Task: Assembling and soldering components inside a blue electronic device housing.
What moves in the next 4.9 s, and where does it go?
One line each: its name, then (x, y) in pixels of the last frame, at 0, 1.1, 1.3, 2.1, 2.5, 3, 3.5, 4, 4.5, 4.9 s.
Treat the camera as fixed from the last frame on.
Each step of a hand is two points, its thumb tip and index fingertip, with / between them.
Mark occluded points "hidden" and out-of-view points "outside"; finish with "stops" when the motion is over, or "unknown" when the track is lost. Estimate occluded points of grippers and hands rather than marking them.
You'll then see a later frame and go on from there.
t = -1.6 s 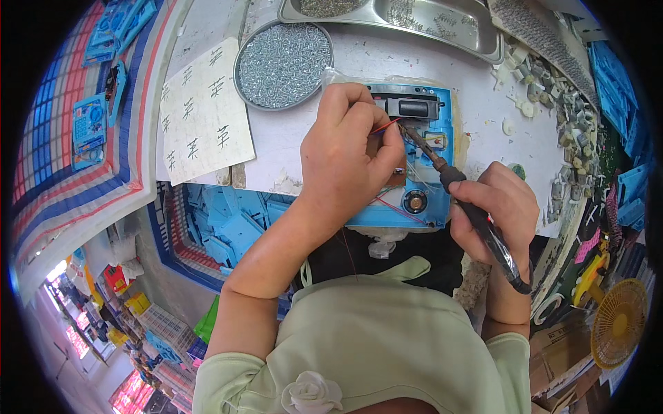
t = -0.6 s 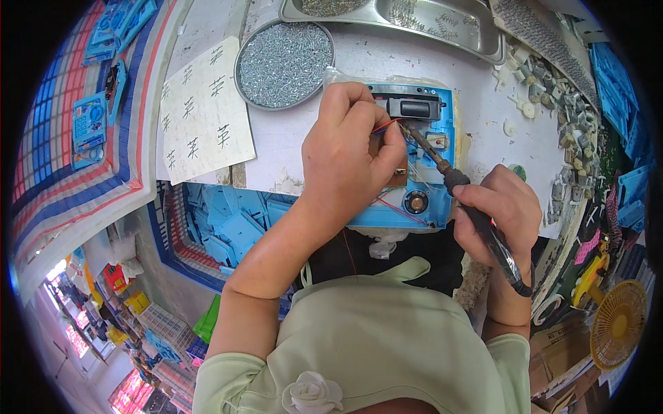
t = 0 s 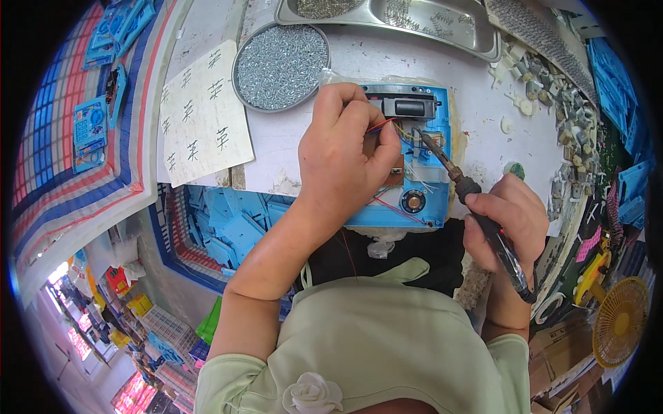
black soldering iron: (483, 215) (537, 224) (507, 240) (486, 234) (502, 238) (491, 237) (487, 233) (486, 235) (575, 261) (609, 312)
left hand: (386, 130)/(376, 120) (404, 186)/(410, 180) (400, 186)/(409, 181) (400, 188)/(410, 181) (399, 189)/(407, 181) (396, 194)/(409, 186) (394, 197)/(406, 186) (394, 199)/(406, 189) (391, 195)/(402, 186) (382, 192)/(397, 183)
right hand: (467, 212)/(471, 195) (516, 238)/(536, 210) (496, 246)/(502, 224) (471, 234)/(474, 220) (490, 241)/(496, 223) (478, 241)/(482, 225) (474, 238)/(477, 223) (469, 240)/(475, 223) (574, 268)/(586, 249) (615, 295)/(613, 298)

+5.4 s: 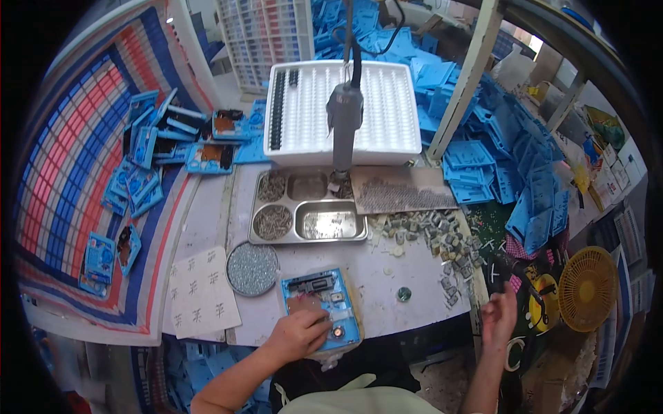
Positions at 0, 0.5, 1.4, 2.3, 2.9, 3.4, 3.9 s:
blue plastic back cover: hidden hidden hidden hidden (491, 160) (438, 280) (326, 301)
left hand: (323, 334)/(330, 325) (307, 334)/(314, 321) (334, 316)/(336, 301) (323, 307)/(328, 299) (326, 297)/(327, 290) (331, 299)/(331, 270) (314, 323)/(287, 286)
right hand: (501, 296)/(504, 285) (384, 292)/(382, 285) (350, 296)/(359, 296) (394, 236)/(395, 236) (515, 159)/(511, 148) (480, 245)/(471, 213) (360, 318)/(369, 277)

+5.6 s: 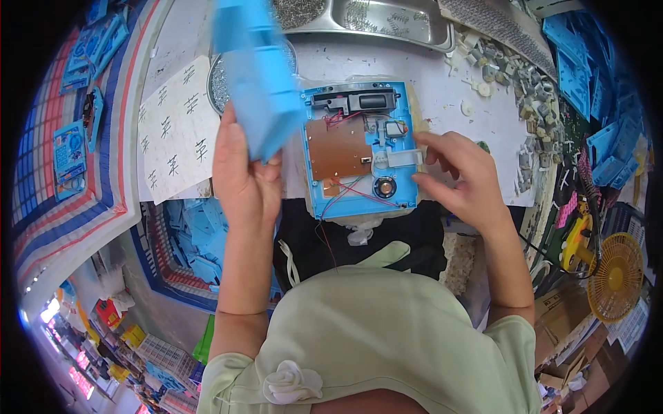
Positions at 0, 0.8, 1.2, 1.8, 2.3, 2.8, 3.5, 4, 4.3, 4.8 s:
blue plastic back cover: (257, 78) (346, 104) (369, 148) (360, 149) (362, 146) (357, 148) stops
left hand: (240, 124)/(245, 95) (298, 144)/(275, 106) (343, 187)/(321, 133) (328, 178)/(303, 130) (287, 146)/(283, 118) (259, 80)/(254, 79) (276, 94)/(274, 93) (312, 122)/(312, 116) (283, 112)/(280, 102) (242, 81)/(237, 83)
right hand: (422, 173)/(420, 134) (428, 176)/(434, 120) (414, 181)/(429, 128) (407, 187)/(408, 133) (412, 183)/(407, 138) (286, 62)/(286, 57) (400, 86)/(406, 81) (333, 49)/(327, 37) (276, 61)/(276, 54) (362, 73)/(356, 62)

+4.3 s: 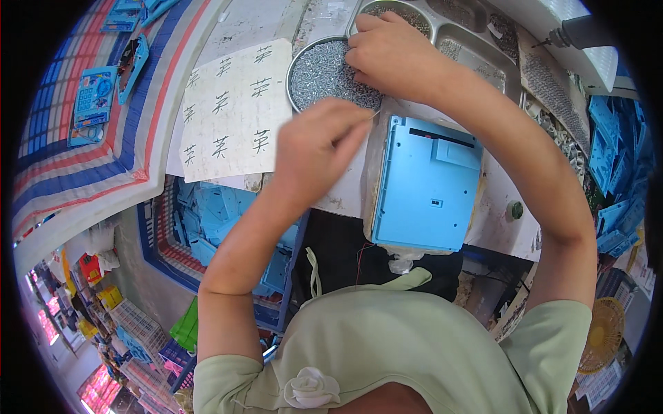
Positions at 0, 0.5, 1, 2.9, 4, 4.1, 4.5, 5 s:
grey electric screwdriver: hidden hidden hidden hidden (602, 298) (600, 299) (573, 321) (558, 331)
left hand: (367, 130)/(368, 119) (324, 81)/(317, 81) (334, 75)/(321, 75) (328, 83)/(317, 80) (409, 170)/(410, 137) (344, 92)/(338, 68) (378, 127)/(369, 120) (428, 220)/(426, 211)
right hand: (362, 72)/(365, 66) (459, 123)/(457, 111) (464, 196)/(464, 180) unknown

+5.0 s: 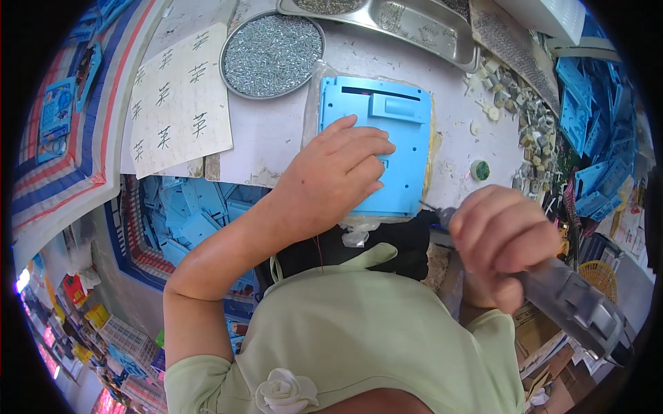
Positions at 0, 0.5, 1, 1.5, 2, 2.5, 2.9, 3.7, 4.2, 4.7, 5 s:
grey electric screwdriver: (549, 288) (562, 204) (565, 102) (575, 82) (561, 166) outside (446, 2) (507, 58) (397, 202) (300, 256) (477, 282)
left hand: (376, 183)/(372, 171) (376, 189)/(375, 174) (374, 189)/(375, 173) (378, 187)/(379, 173) (362, 180)/(362, 169) (265, 62)/(259, 59) (273, 53)/(263, 56) (326, 129)/(321, 116) (270, 66)/(265, 58) (292, 107)/(279, 104) (324, 190)/(320, 171)
right hand: (460, 281)/(482, 260) (470, 230)/(489, 203) (517, 96)/(516, 94) (527, 94)/(509, 45) (526, 293)/(508, 178) (356, 5)/outside (324, 18)/(342, 24) (431, 68)/(346, 0) (347, 267)/(351, 160) (288, 233)/(308, 199) (432, 366)/(408, 239)

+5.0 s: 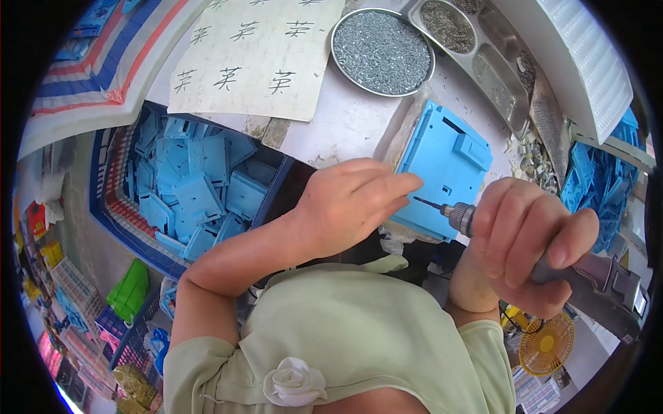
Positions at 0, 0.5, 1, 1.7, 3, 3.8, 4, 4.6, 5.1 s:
grey electric screwdriver: (570, 277) (552, 289) (478, 330) (582, 261) (602, 241) (632, 138) stops
blue housing with circuit board: outside outside outside outside outside outside (448, 146) (435, 170) (432, 170)
left hand: (397, 197)/(409, 181) (391, 215)/(428, 186) (389, 195)/(440, 151) (426, 202)/(451, 195) (194, 188)/(192, 186) (269, 41)/(262, 24) (383, 200)/(397, 194) (395, 229)/(403, 221) (398, 252)/(419, 246)
right hand: (553, 319)/(559, 254) (516, 321)/(520, 263) (397, 288)/(421, 267) (556, 226)/(559, 205) (593, 232)/(593, 203) (510, 169)/(469, 135) (492, 152)/(447, 124) (457, 179)/(468, 167) (432, 258)/(439, 241)

